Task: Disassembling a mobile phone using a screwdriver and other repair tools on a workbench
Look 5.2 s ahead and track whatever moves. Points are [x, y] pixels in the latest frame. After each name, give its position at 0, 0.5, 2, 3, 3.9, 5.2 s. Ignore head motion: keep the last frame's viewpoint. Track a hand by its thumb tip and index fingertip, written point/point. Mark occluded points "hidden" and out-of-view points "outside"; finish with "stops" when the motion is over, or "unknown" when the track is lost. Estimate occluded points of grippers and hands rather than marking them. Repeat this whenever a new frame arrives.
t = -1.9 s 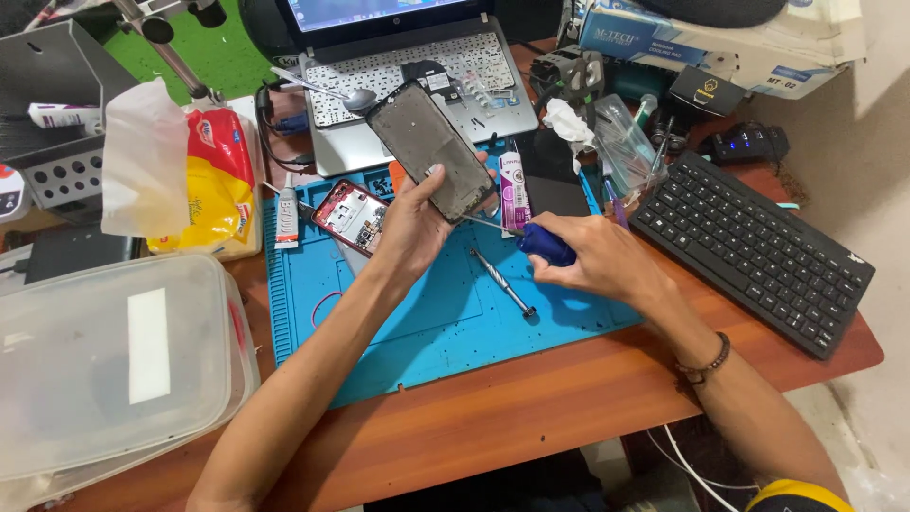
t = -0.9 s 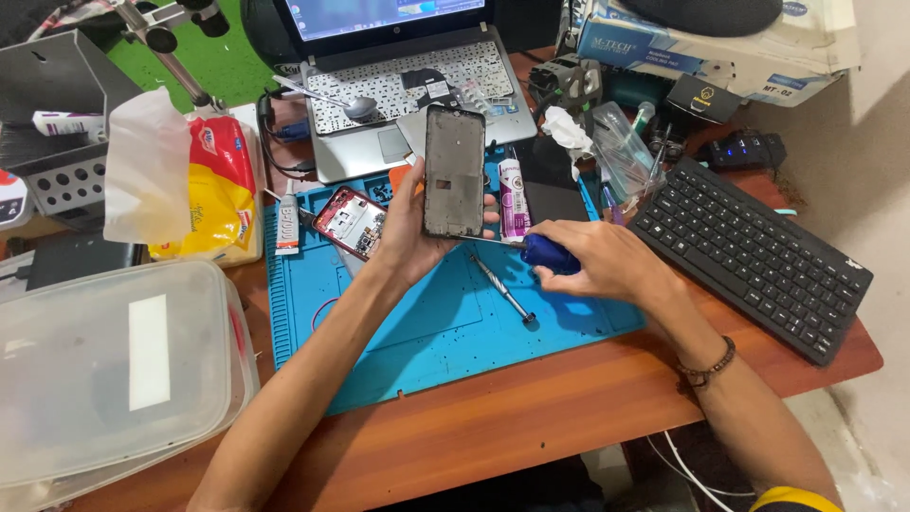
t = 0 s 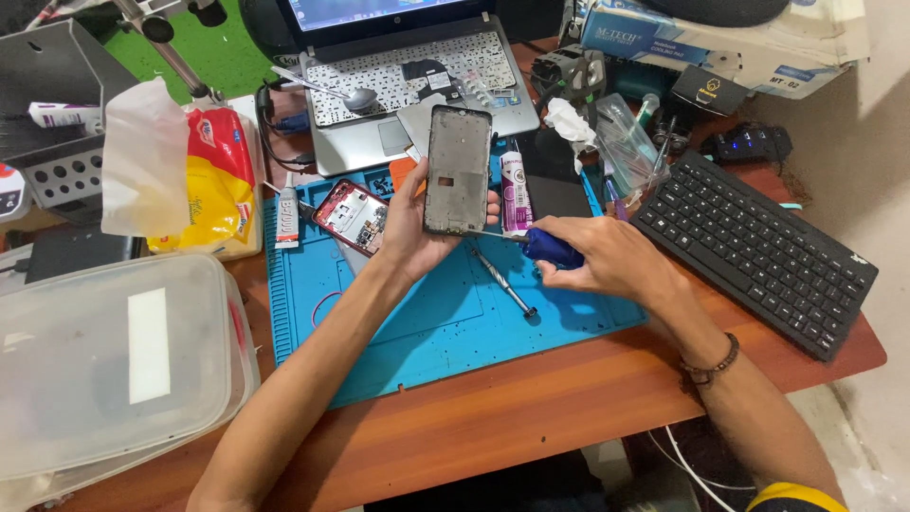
gray phone frame with black rim: [458, 171] [463, 168] [476, 179] [473, 174] [460, 164] [413, 141]
left hand: [423, 157]/[475, 170] [429, 160]/[477, 170] [442, 162]/[494, 182] [436, 161]/[489, 171] [390, 153]/[472, 148] [397, 150]/[451, 137]
right hand: [540, 267]/[535, 234] [536, 273]/[532, 241] [529, 282]/[523, 249] [523, 274]/[519, 238] [530, 262]/[523, 230] [522, 272]/[521, 239]

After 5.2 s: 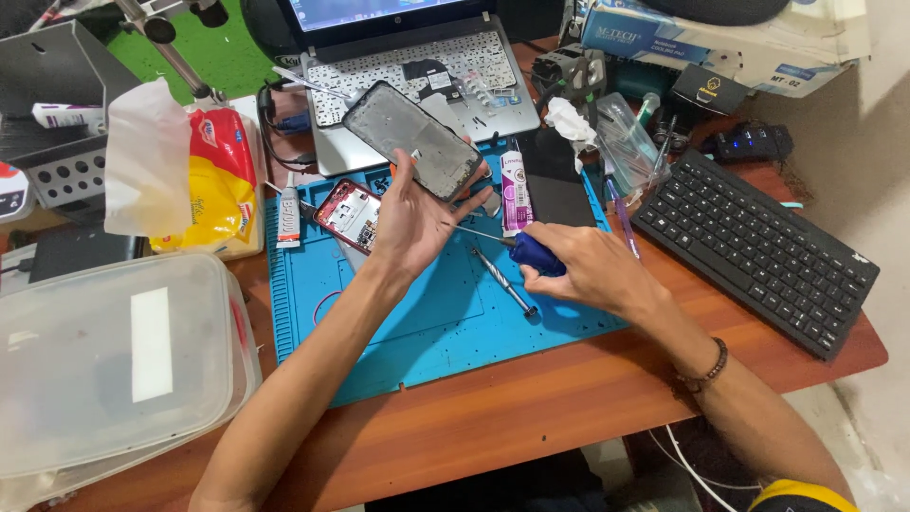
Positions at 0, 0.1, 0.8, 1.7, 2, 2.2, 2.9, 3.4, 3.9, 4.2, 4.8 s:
gray phone frame with black rim: [414, 141] [413, 140] [415, 139] [417, 140] [417, 136] [417, 139] [419, 138] [442, 150] [450, 152] [454, 158] [461, 166]
left hand: [398, 149]/[452, 136] [397, 149]/[452, 136] [399, 149]/[454, 134] [401, 148]/[452, 133] [399, 147]/[450, 129] [398, 147]/[450, 132] [403, 146]/[451, 128] [440, 159]/[450, 134] [449, 161]/[468, 140] [449, 163]/[480, 154] [459, 182]/[458, 162]

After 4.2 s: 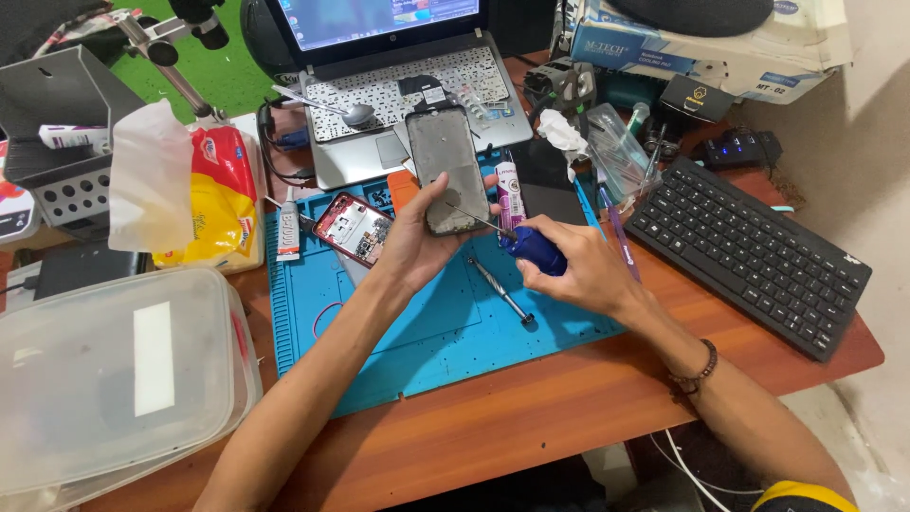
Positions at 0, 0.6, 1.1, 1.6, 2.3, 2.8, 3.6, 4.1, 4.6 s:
gray phone frame with black rim: [448, 171] [455, 178] [456, 163] [477, 160] [488, 174] [481, 223] [461, 225] [454, 227] [452, 229]
blue-handled rotary tool with thin metal shaft: [535, 249] [536, 249] [537, 250] [542, 246] [556, 222] [545, 235] [536, 242] stops
left hand: [443, 175]/[473, 166] [454, 193]/[453, 174] [428, 170]/[457, 172] [375, 164]/[458, 155] [385, 162]/[477, 171] [440, 171]/[494, 195] [450, 170]/[490, 197] [441, 177]/[479, 197] [427, 168]/[490, 193]
right hand: [521, 267]/[517, 235] [524, 269]/[517, 235] [524, 270]/[514, 237] [524, 266]/[521, 231] [539, 235]/[543, 217] [525, 248]/[530, 219] [523, 259]/[521, 226] stops

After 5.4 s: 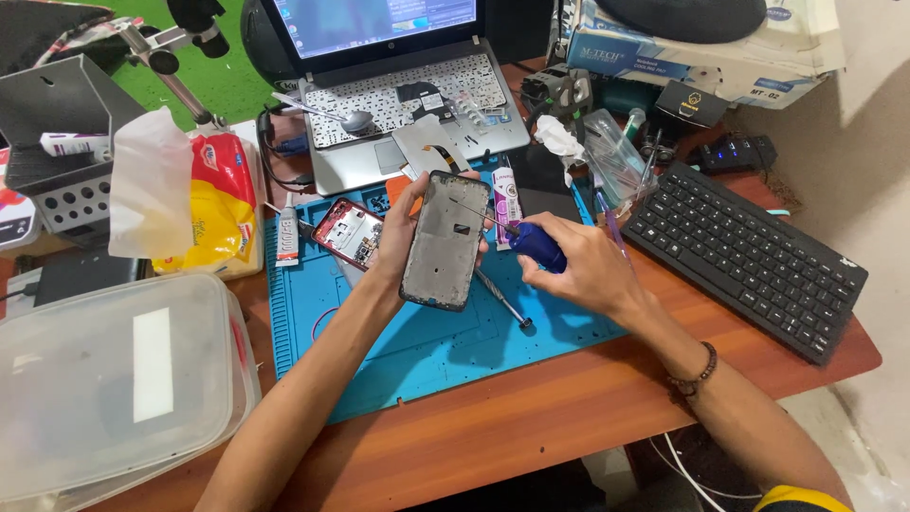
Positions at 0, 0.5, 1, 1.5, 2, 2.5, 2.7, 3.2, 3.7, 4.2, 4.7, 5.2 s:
gray phone frame with black rim: [445, 240] [440, 240] [438, 239] [425, 237] stops
blue-handled rotary tool with thin metal shaft: [535, 245] [554, 228] [565, 225] [564, 226] stops
right hand: [521, 261]/[521, 229] [542, 249]/[545, 213] [554, 239]/[556, 206] [549, 242]/[553, 209] [549, 243]/[551, 210] [549, 244]/[551, 212] [548, 244]/[550, 212] [549, 246]/[550, 213] stops

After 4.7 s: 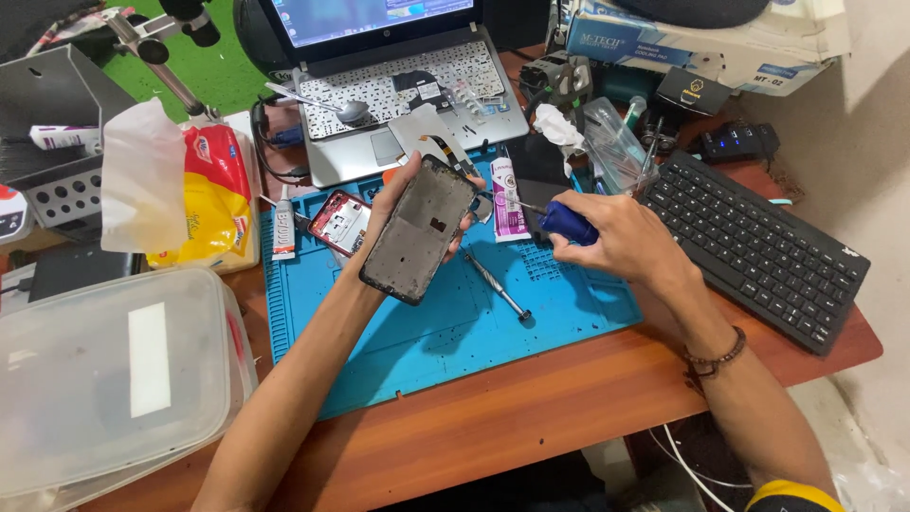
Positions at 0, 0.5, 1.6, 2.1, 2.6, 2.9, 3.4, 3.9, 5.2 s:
blue-handled rotary tool with thin metal shaft: [564, 222] [564, 225] [568, 222] [564, 226] [564, 225] [563, 226] [567, 220] [579, 192] [568, 221]
left hand: [413, 151]/[482, 191] [414, 155]/[487, 186] [416, 152]/[488, 180] [419, 152]/[486, 176] [417, 154]/[485, 176] [418, 150]/[485, 178] [418, 153]/[490, 170] [406, 154]/[487, 166] [413, 163]/[484, 185]
right hand: [553, 239]/[552, 208] [551, 242]/[552, 211] [555, 238]/[556, 207] [550, 243]/[553, 210] [551, 244]/[554, 213] [551, 245]/[554, 213] [553, 238]/[557, 205] [563, 209]/[575, 180] [554, 240]/[559, 207]

